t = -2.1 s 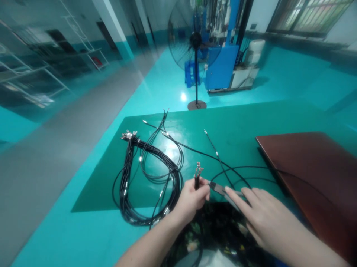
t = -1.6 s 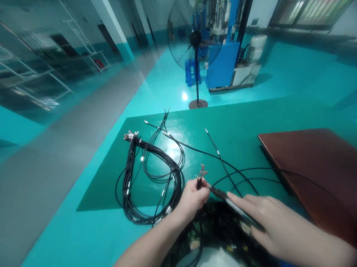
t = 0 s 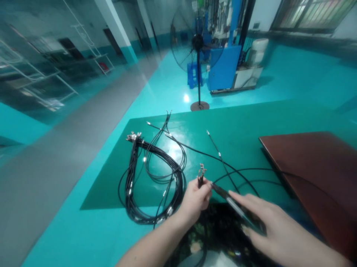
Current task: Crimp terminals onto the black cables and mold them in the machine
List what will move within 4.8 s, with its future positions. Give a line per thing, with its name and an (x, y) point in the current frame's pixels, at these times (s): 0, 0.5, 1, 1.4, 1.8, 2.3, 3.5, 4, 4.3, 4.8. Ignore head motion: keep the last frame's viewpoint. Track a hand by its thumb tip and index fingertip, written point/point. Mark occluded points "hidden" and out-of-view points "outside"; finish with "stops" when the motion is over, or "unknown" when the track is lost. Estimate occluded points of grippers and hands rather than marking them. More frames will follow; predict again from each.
pliers with dark handles: (234, 205) (235, 206) (234, 208) (236, 205) (236, 203) (235, 180) (226, 181) (236, 192) stops
small bunch of black cables with metal terminals: (200, 182) (202, 188) (202, 190) (201, 185) (204, 190) (199, 181) (194, 176) (203, 180) (204, 184) (200, 177)
left hand: (214, 183)/(209, 187) (213, 186)/(212, 191) (210, 186)/(212, 192) (214, 186)/(213, 189) (216, 190)/(216, 193) (212, 183)/(213, 185) (206, 175)/(207, 182) (214, 176)/(215, 181) (213, 180)/(215, 182) (212, 176)/(215, 182)
right hand: (251, 221)/(230, 192) (256, 222)/(233, 196) (252, 227)/(228, 198) (251, 221)/(233, 191) (258, 220)/(233, 194) (240, 198)/(228, 178) (238, 190)/(221, 170) (254, 207)/(233, 183) (252, 207)/(231, 184) (251, 203)/(234, 181)

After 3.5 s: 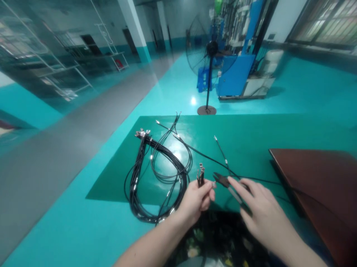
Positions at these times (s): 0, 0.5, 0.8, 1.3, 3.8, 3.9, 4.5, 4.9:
pliers with dark handles: (234, 189) (243, 203) (242, 203) (243, 201) (235, 211) (234, 210) (239, 209) (238, 210)
small bunch of black cables with metal terminals: (201, 180) (210, 185) (210, 190) (207, 182) hidden hidden (208, 183) (208, 183)
left hand: (213, 180)/(213, 188) (222, 183)/(222, 188) (220, 187)/(221, 189) (219, 183)/(221, 189) unknown
right hand: (245, 201)/(229, 178) (260, 220)/(241, 193) (259, 221)/(238, 193) (258, 216)/(242, 191) (245, 225)/(233, 199) (245, 225)/(232, 198) (248, 224)/(237, 197) (250, 224)/(236, 199)

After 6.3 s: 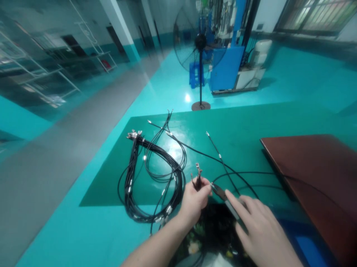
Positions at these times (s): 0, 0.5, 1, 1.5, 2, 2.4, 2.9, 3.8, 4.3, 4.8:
pliers with dark handles: (229, 202) (228, 204) (231, 201) (230, 202) (229, 203) (231, 198) (235, 202) (228, 201) (228, 202) (235, 188)
small bunch of black cables with metal terminals: (198, 182) (198, 188) (198, 190) (198, 191) (198, 191) (198, 183) (200, 185) (196, 184) (197, 180) (199, 183)
right hand: (242, 217)/(227, 191) (245, 219)/(227, 195) (246, 218)/(228, 192) (248, 217)/(226, 192) (248, 215)/(226, 193) (241, 208)/(227, 185) (249, 217)/(231, 194) (243, 212)/(225, 191) (240, 213)/(223, 188) (240, 200)/(230, 179)

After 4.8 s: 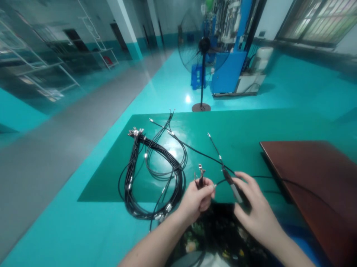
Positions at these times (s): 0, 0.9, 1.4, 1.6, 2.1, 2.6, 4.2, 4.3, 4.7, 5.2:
pliers with dark handles: (235, 188) (229, 179) (231, 197) (232, 199) (233, 201) (232, 202) (249, 212) (249, 213) (244, 214) (242, 215)
small bunch of black cables with metal terminals: (201, 182) (201, 181) (198, 181) (199, 183) (200, 187) (199, 188) hidden hidden (216, 192) hidden
right hand: (240, 200)/(231, 180) (231, 189)/(227, 170) (239, 208)/(228, 185) (243, 214)/(230, 191) (244, 216)/(231, 193) (244, 219)/(229, 194) (262, 233)/(248, 203) (263, 235)/(249, 204) (257, 233)/(245, 204) (250, 230)/(237, 203)

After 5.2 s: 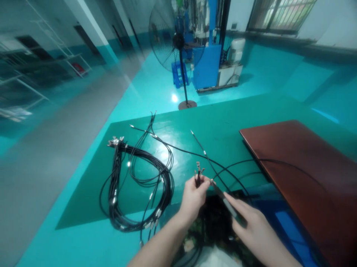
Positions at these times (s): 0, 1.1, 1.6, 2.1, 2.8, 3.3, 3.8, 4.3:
pliers with dark handles: (228, 202) (228, 200) (225, 202) (229, 201) (225, 200) (238, 191) (209, 169) (210, 170)
small bunch of black cables with metal terminals: hidden (196, 183) (193, 182) (199, 183) (199, 177) (180, 148) (180, 165) (179, 168)
right hand: (236, 215)/(222, 192) (238, 214)/(228, 190) (236, 214)/(222, 191) (238, 224)/(228, 220) (231, 204)/(220, 201) (241, 205)/(229, 187) (222, 179)/(204, 164) (224, 178)/(204, 166)

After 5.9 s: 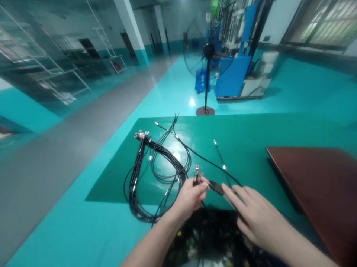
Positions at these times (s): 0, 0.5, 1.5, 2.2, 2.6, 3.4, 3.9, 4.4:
pliers with dark handles: (228, 195) (224, 197) (247, 172) (246, 169) stops
left hand: (208, 182)/(207, 186) (205, 179)/(205, 185) (203, 178)/(207, 181) (207, 179)/(201, 181) (212, 183)/(206, 185) (211, 180)/(207, 180) (208, 177)/(206, 178) (207, 180)/(210, 182)
right hand: (244, 210)/(223, 186) (238, 210)/(217, 185) (251, 182)/(246, 165) (235, 169)/(237, 160) (208, 173)/(210, 180) (212, 175)/(211, 181) (213, 178)/(207, 175) (212, 178)/(208, 180)

